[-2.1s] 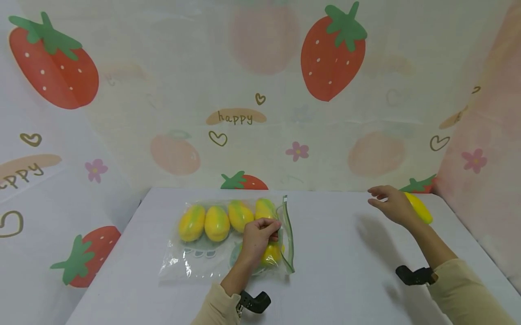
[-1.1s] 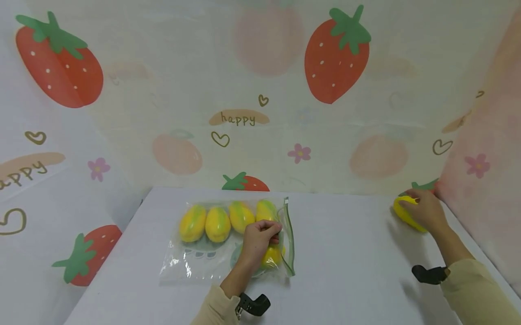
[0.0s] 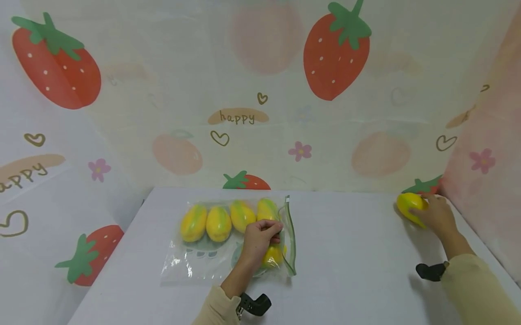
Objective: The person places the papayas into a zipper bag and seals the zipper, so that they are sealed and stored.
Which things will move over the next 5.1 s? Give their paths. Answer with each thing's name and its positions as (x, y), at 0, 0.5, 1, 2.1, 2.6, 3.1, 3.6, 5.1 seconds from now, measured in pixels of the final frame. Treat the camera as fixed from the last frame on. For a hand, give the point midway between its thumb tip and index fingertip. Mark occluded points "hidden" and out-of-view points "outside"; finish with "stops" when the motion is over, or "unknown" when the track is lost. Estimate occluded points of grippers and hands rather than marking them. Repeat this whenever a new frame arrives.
yellow-green papaya: (414, 209) (413, 209) (412, 208) (408, 210) (396, 211) (378, 222) (356, 227) (303, 245)
right hand: (403, 200) (402, 203) (402, 204) (398, 203) (385, 205) (367, 214) (348, 220) (297, 237)

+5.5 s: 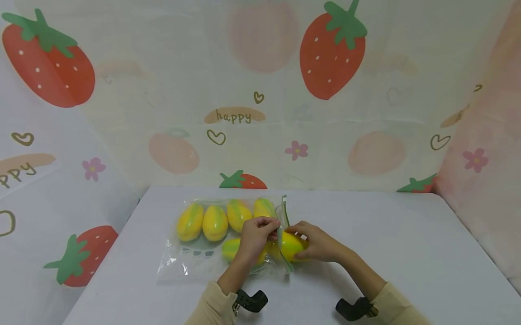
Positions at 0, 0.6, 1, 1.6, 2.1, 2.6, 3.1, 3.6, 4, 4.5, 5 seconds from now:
yellow-green papaya: (290, 246) (284, 249) (275, 250) (264, 253) (260, 252) stops
yellow-green papaya: (243, 250) (237, 251) (229, 252) (216, 253) stops
left hand: (275, 216) (275, 218) (275, 217) (275, 217) (276, 217) (276, 218) (276, 218) (276, 218) (276, 218) (277, 220) (282, 230)
right hand: (284, 238) (284, 241) (282, 241) (275, 240) (277, 240) (279, 230) (284, 222) (288, 208) (287, 199) (282, 200) (280, 200)

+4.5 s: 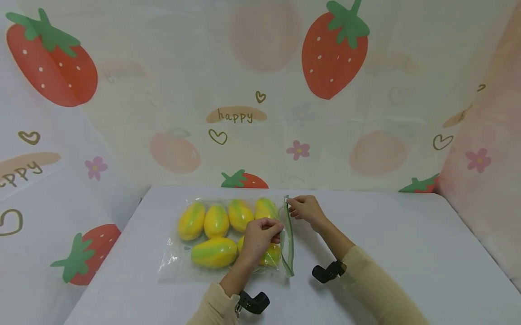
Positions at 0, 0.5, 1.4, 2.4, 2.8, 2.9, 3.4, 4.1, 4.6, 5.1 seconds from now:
left hand: (279, 220) (283, 230) (292, 236) (274, 187) (274, 183) (274, 183) (280, 188) stops

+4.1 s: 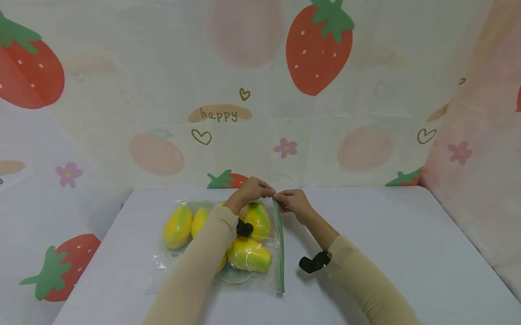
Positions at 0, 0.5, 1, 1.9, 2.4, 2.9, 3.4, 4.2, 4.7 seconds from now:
right hand: (270, 194) (269, 195) (268, 196) (273, 222) (277, 270) (280, 278) (285, 273) (289, 276) unknown

